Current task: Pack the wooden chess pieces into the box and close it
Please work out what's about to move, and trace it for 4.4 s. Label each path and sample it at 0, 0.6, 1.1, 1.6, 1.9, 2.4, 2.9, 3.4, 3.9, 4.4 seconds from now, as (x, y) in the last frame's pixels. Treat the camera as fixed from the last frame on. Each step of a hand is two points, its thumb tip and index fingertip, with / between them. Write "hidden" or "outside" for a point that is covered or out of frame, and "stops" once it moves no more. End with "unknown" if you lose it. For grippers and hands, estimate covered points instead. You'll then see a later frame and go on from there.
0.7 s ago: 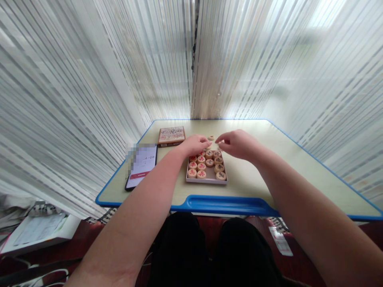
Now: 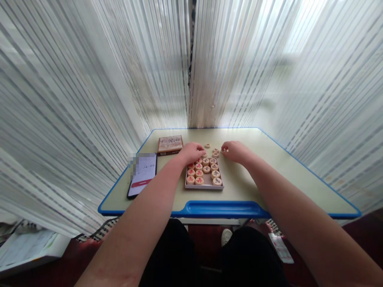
round wooden chess piece: (224, 150) (207, 164) (207, 166) (206, 175) (206, 176) (207, 180) stops
right hand: (223, 151)/(222, 150) (210, 168)/(205, 164) (210, 168)/(203, 166) (211, 170)/(207, 169) (209, 177)/(208, 175) (211, 178)/(207, 181) (212, 176)/(209, 180) (209, 172)/(210, 177) (209, 167)/(206, 169) (210, 163)/(205, 165)

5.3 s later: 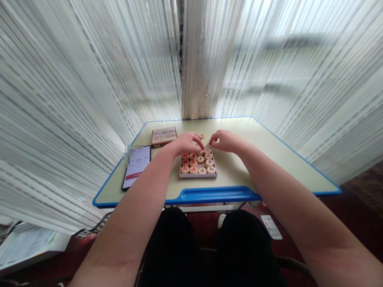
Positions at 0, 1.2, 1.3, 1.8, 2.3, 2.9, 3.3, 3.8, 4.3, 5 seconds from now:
round wooden chess piece: (209, 144) (211, 143) (210, 143) (202, 135) (205, 131) (201, 150) (200, 157) stops
left hand: (200, 150)/(204, 149) (197, 144)/(201, 145) (196, 143)/(201, 143) (201, 127)/(201, 136) (205, 130)/(204, 134) (192, 130)/(193, 133) stops
right hand: (212, 145)/(210, 144) (212, 148)/(211, 145) (213, 147)/(211, 145) (204, 138)/(203, 133) (204, 136)/(203, 129) (203, 156)/(199, 153) (201, 159)/(199, 158) (201, 159)/(198, 157) (202, 161)/(200, 156) (202, 159)/(202, 156)

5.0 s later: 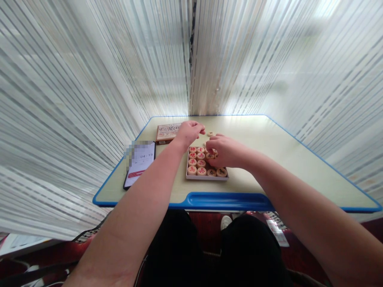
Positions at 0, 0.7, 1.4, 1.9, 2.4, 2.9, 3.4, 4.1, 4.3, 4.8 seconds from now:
round wooden chess piece: (209, 156) (221, 141) (214, 148) (209, 161) (210, 163) stops
round wooden chess piece: (205, 144) (205, 144) hidden hidden hidden hidden hidden (204, 136) (208, 135) (213, 136)
round wooden chess piece: (210, 134) (210, 134) (210, 134) (210, 134) (210, 134) (210, 134) (210, 134) (217, 135) stops
left hand: (204, 126)/(204, 130) (203, 135)/(206, 135) (204, 142)/(208, 143) (205, 144)/(209, 144) (206, 144)/(209, 144) (205, 144)/(209, 144) (206, 144)/(208, 144) (208, 137)/(207, 133) (213, 135)/(211, 133) (211, 134)/(211, 131)
right hand: (211, 160)/(211, 156) (223, 139)/(221, 139) (218, 152)/(212, 148) (216, 163)/(207, 160) (212, 168)/(209, 161) (216, 162)/(210, 166) (216, 160)/(207, 164) (217, 137)/(214, 136) (216, 136)/(213, 129) (213, 139)/(213, 135)

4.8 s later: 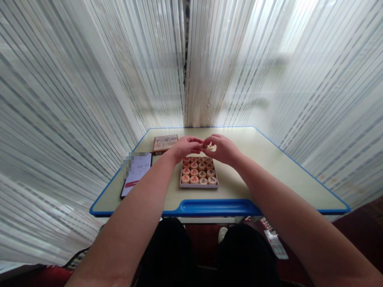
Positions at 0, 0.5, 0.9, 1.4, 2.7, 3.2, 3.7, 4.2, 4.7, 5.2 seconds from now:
round wooden chess piece: (204, 147) (202, 169) stops
round wooden chess piece: (211, 148) (211, 148) (211, 148) (211, 148) (213, 145) (207, 144) (205, 153) (203, 169) (202, 175) (203, 177)
left hand: (202, 145)/(203, 142) (195, 144)/(199, 141) (197, 144)/(199, 140) (197, 145)/(199, 141) (197, 145)/(199, 142) (209, 143)/(207, 145) (201, 138)/(200, 141) (201, 155)/(201, 157) stops
right hand: (204, 150)/(204, 146) (204, 174)/(202, 168) (205, 176)/(202, 169) (205, 174)/(205, 171) (214, 148)/(209, 144) (207, 146)/(205, 141) (204, 157)/(205, 152) (204, 174)/(201, 166) (205, 181)/(200, 172) (206, 183)/(199, 174)

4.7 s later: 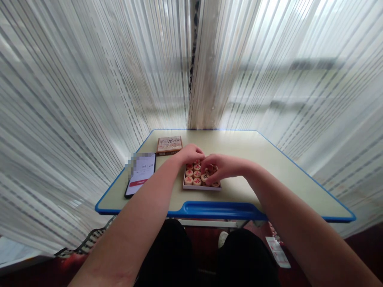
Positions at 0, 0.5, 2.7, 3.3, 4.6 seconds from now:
open chess box tray: (202, 175) (202, 175) (201, 175) (203, 161) (206, 154)
left hand: (204, 158)/(204, 161) (204, 158)/(204, 160) (194, 146)/(187, 154) (195, 141)/(188, 148) unknown
right hand: (208, 183)/(203, 175) (209, 185)/(202, 176) (209, 151)/(218, 172) (211, 146)/(216, 159) (214, 143)/(216, 152)

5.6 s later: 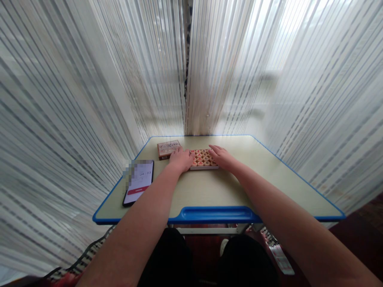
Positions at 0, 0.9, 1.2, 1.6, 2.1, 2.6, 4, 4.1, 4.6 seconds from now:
printed chess box lid: (170, 149) (174, 151) (175, 151) (176, 151) (176, 151) (176, 151) (174, 152) (174, 151) (184, 140)
left hand: (194, 152)/(188, 152) (187, 149)/(188, 147) (185, 150)/(178, 147) (188, 150)/(173, 149) (191, 151)/(174, 149) (189, 151)/(174, 148) (189, 153)/(171, 148) (189, 153)/(172, 148) (192, 146)/(182, 138)

